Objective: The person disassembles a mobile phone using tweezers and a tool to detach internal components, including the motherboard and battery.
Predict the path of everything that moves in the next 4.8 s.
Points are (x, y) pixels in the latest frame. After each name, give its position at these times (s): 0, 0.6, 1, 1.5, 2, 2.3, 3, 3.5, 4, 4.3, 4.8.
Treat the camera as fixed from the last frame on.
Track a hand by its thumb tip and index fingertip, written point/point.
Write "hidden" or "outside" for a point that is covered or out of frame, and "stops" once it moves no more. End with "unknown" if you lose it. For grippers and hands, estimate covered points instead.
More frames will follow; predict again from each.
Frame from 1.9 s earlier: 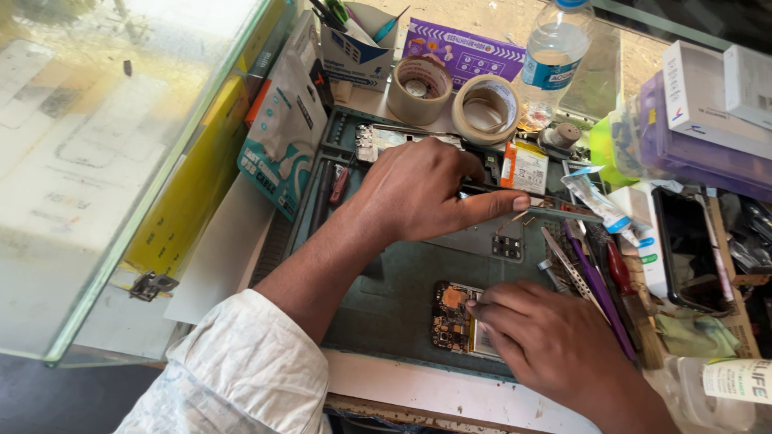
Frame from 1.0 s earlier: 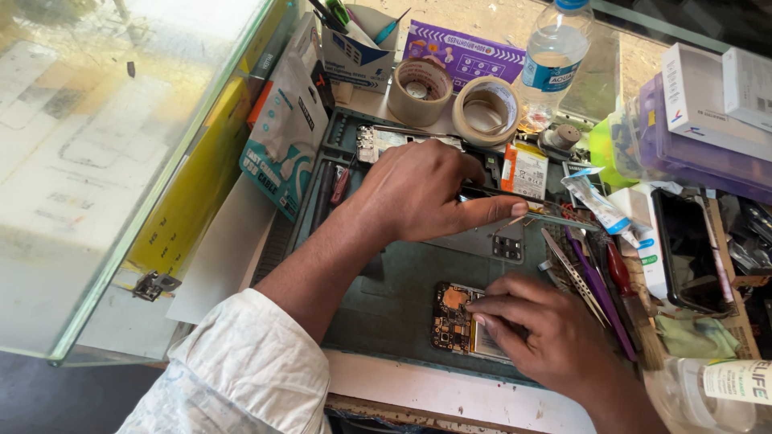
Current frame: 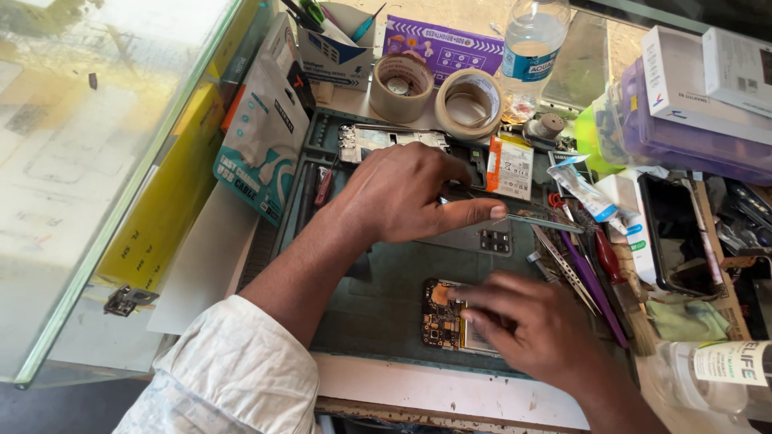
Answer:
left hand: (498, 217)/(459, 192) (498, 217)/(460, 190) (495, 215)/(460, 191) (491, 214)/(453, 194) (492, 218)/(450, 192) (493, 217)/(449, 194) (493, 220)/(448, 197) (495, 220)/(450, 200) (493, 219)/(456, 196) (496, 220)/(450, 198) (494, 221)/(446, 201)
right hand: (468, 320)/(454, 293) (457, 323)/(448, 302) (459, 328)/(450, 306) (444, 344)/(446, 323) (443, 345)/(439, 323) (442, 339)/(441, 325) (451, 345)/(440, 323) (459, 347)/(441, 314) (458, 337)/(439, 315) (449, 345)/(443, 320) (465, 358)/(444, 334)

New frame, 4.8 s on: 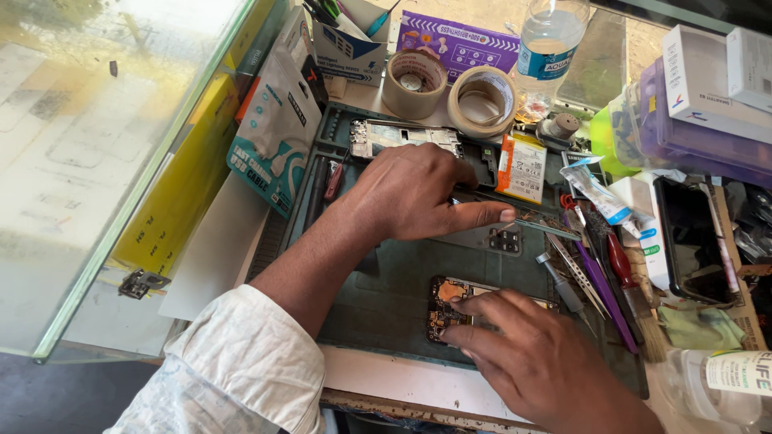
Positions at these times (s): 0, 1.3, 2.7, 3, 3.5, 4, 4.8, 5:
blue-edged hollow phone frame: (513, 213) (513, 216) (524, 225) (525, 254) (505, 273) (492, 309) (497, 317) (496, 316)
left hand: (508, 220)/(459, 199) (509, 221)/(456, 201) (511, 224)/(479, 189) (503, 269)/(491, 203) (478, 308)/(503, 219) (457, 274)/(464, 258) (462, 280)/(473, 273) (463, 284)/(470, 278)
right hand: (473, 358)/(453, 332) (468, 337)/(474, 322) (576, 350)/(566, 339) (582, 303)/(569, 252) (526, 336)/(527, 281) (521, 363)/(496, 321) (504, 382)/(486, 331) (504, 381)/(485, 338)

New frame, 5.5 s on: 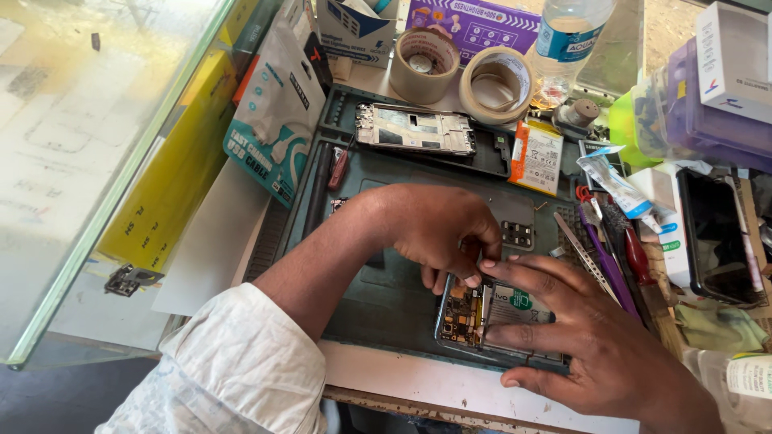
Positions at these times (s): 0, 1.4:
right hand: (507, 384)/(493, 343) (524, 410)/(486, 342)

